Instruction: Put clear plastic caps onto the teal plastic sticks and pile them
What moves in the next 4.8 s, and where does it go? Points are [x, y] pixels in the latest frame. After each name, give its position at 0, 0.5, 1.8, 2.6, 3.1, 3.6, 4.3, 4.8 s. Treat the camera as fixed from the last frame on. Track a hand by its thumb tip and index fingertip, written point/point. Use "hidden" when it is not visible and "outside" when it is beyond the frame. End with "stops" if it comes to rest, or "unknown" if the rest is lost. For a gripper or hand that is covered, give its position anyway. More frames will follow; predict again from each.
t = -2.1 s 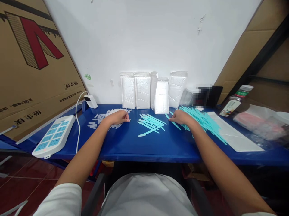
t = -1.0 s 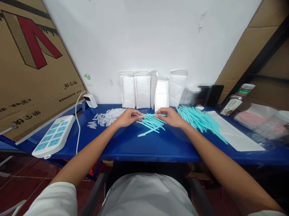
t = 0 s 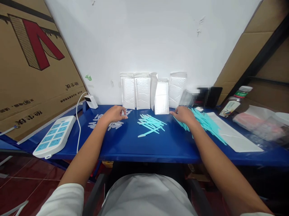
teal plastic stick: hidden hidden [156, 112] [157, 117] [154, 118] [153, 119] hidden hidden
clear plastic cap: hidden hidden [138, 113] [139, 122] [141, 121] [142, 120] hidden hidden
left hand: [128, 119]/[125, 116] [123, 124]/[121, 120] [139, 116]/[138, 117] [141, 124]/[140, 125] [142, 125]/[141, 125] [143, 123]/[142, 123] [139, 109]/[140, 109] [124, 122]/[122, 118]
right hand: [170, 112]/[175, 115] [171, 117]/[177, 118] [158, 112]/[159, 114] [155, 118]/[156, 120] [154, 119]/[154, 121] [154, 118]/[154, 120] [158, 109]/[156, 109] [175, 118]/[179, 116]

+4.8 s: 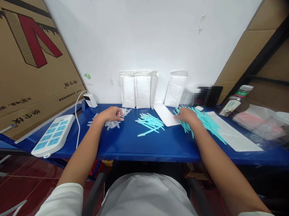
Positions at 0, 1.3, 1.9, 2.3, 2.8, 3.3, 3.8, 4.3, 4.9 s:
clear plastic cap: hidden [137, 112] [140, 114] [141, 114] [143, 114] hidden hidden hidden hidden
teal plastic stick: hidden hidden hidden hidden hidden hidden hidden [178, 100] [159, 112]
clear plastic cap: hidden hidden hidden hidden hidden hidden [124, 113] [134, 107] [135, 110]
left hand: [124, 121]/[122, 117] [138, 113]/[137, 112] [142, 113]/[141, 115] [144, 115]/[141, 118] [145, 114]/[143, 117] [128, 112]/[125, 110] [123, 115]/[125, 115] [134, 108]/[134, 108] [139, 110]/[136, 111]
right hand: [175, 117]/[179, 116] [158, 113]/[158, 115] [157, 112]/[157, 112] [156, 113]/[156, 113] [154, 116]/[155, 116] [173, 108]/[173, 108] [176, 119]/[179, 117] [176, 101]/[175, 100] [160, 111]/[159, 111]

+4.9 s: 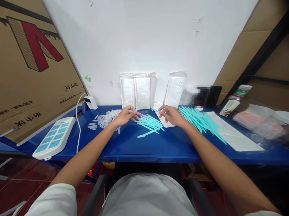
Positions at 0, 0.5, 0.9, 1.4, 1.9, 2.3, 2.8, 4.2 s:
teal plastic stick: [159, 112] [156, 114] [155, 115] [155, 115] [154, 115] [155, 112] [154, 116] hidden
clear plastic cap: [135, 111] [138, 112] [140, 113] [141, 114] [142, 115] [141, 113] [143, 116] hidden
left hand: [139, 111]/[136, 112] [141, 112]/[139, 115] [142, 114]/[141, 113] [142, 113]/[140, 113] [143, 115]/[141, 114] [142, 112]/[140, 113] [144, 116]/[142, 116] [127, 118]/[126, 118]
right hand: [159, 112]/[159, 112] [158, 113]/[155, 115] [156, 116]/[153, 115] [156, 114]/[154, 117] [155, 115]/[154, 118] [156, 112]/[153, 114] [154, 118]/[150, 117] [177, 115]/[180, 112]

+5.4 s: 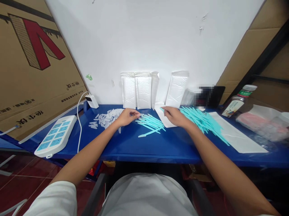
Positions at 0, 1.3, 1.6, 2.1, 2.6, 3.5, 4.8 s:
teal plastic stick: [164, 110] [155, 117] hidden hidden hidden hidden hidden
clear plastic cap: [139, 115] [147, 116] hidden hidden hidden hidden hidden
teal plastic stick: hidden hidden hidden hidden [166, 105] [158, 112] [155, 115]
clear plastic cap: hidden hidden hidden hidden [131, 117] [136, 121] [142, 116]
left hand: [142, 115]/[141, 116] [147, 117]/[147, 117] [134, 113]/[134, 111] [127, 117]/[126, 116] [130, 117]/[129, 118] [137, 122]/[133, 121] [144, 116]/[142, 117]
right hand: [164, 111]/[160, 110] [151, 119]/[149, 119] [171, 110]/[172, 111] [178, 119]/[179, 118] [170, 105]/[171, 106] [160, 111]/[161, 112] [156, 115]/[156, 114]

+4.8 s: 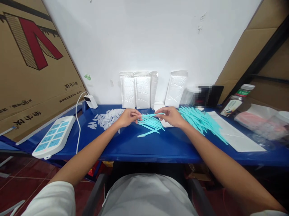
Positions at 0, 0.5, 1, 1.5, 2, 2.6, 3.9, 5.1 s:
teal plastic stick: hidden hidden hidden hidden [173, 108] [155, 115] [156, 115] hidden
clear plastic cap: hidden hidden hidden [133, 110] [135, 111] [141, 113] [143, 115] hidden
left hand: [143, 116]/[141, 117] [132, 111]/[132, 110] [132, 120]/[128, 120] [132, 112]/[132, 111] [136, 111]/[135, 110] [142, 113]/[143, 114] [144, 115]/[143, 115] [124, 118]/[119, 116]
right hand: [155, 115]/[155, 114] [156, 114]/[156, 116] [177, 112]/[179, 112] [180, 122]/[180, 120] [174, 111]/[173, 110] [157, 116]/[153, 115] [159, 115]/[155, 115] [173, 115]/[177, 115]

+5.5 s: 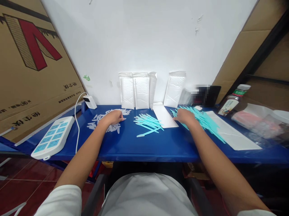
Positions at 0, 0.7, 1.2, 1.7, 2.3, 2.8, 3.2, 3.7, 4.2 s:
clear plastic cap: hidden [131, 114] [135, 114] [140, 115] [143, 116] hidden hidden hidden hidden
left hand: [127, 121]/[121, 121] [131, 115]/[129, 115] [136, 115]/[134, 115] [141, 115]/[140, 115] [144, 117]/[143, 117] [129, 112]/[127, 110] [127, 116]/[126, 115] [128, 112]/[128, 112] [133, 111]/[131, 111]
right hand: [175, 119]/[177, 116] [177, 119]/[179, 116] [176, 116]/[177, 116] [156, 113]/[155, 115] [154, 116]/[153, 118] [155, 113]/[152, 113] [173, 117]/[176, 117] [176, 118]/[179, 116] [179, 115]/[179, 115]

